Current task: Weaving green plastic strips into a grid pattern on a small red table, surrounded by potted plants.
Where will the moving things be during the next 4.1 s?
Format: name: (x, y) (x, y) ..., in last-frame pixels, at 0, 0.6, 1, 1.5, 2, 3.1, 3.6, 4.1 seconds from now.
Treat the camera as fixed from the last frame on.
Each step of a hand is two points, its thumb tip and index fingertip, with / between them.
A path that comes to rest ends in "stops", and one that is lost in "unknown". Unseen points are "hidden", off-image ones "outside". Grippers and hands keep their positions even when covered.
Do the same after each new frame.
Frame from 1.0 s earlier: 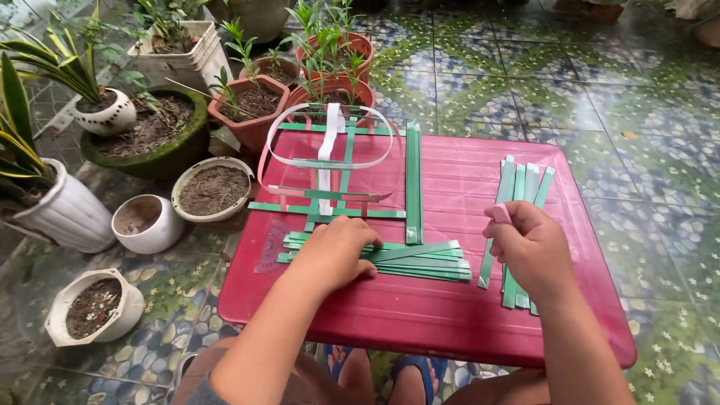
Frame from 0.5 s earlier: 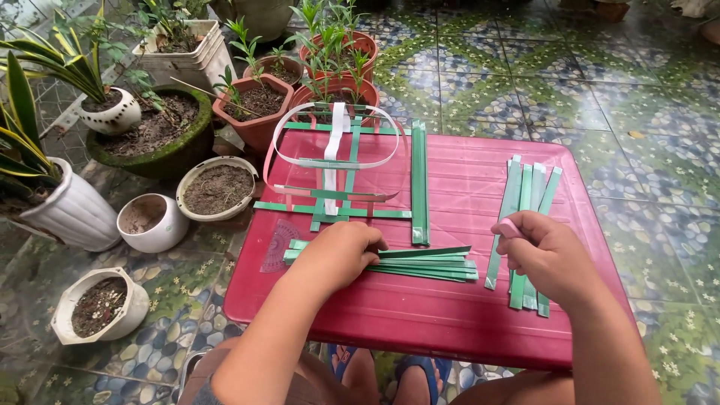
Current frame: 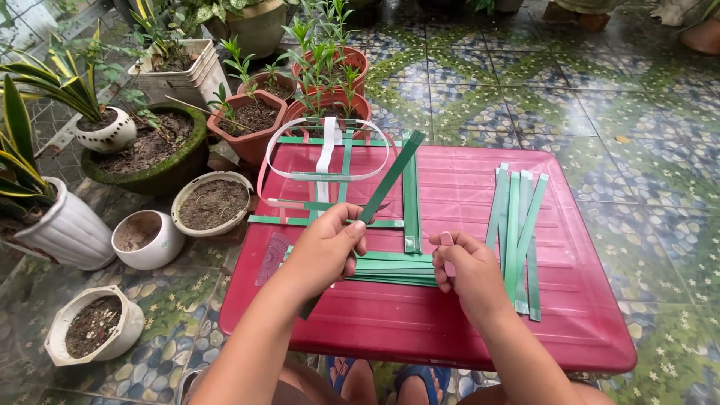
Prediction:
green plastic strip: (366, 216) (394, 230) (409, 247) (413, 248) (414, 254) stops
small pink piece: (448, 250) (441, 245) (420, 254) (418, 246) (418, 248) (416, 246) hidden hidden
left hand: (355, 224)/(368, 222) (380, 247)/(399, 248) (393, 259)/(408, 267) (395, 262)/(398, 282) (399, 268)/(394, 289) (399, 261)/(403, 288) stops
right hand: (442, 252)/(428, 243) (441, 240)/(421, 230) (423, 256)/(407, 254) (418, 247)/(425, 268) (419, 250)/(426, 275) (418, 246)/(405, 256) (453, 222)/(455, 242) (436, 229)/(447, 265)

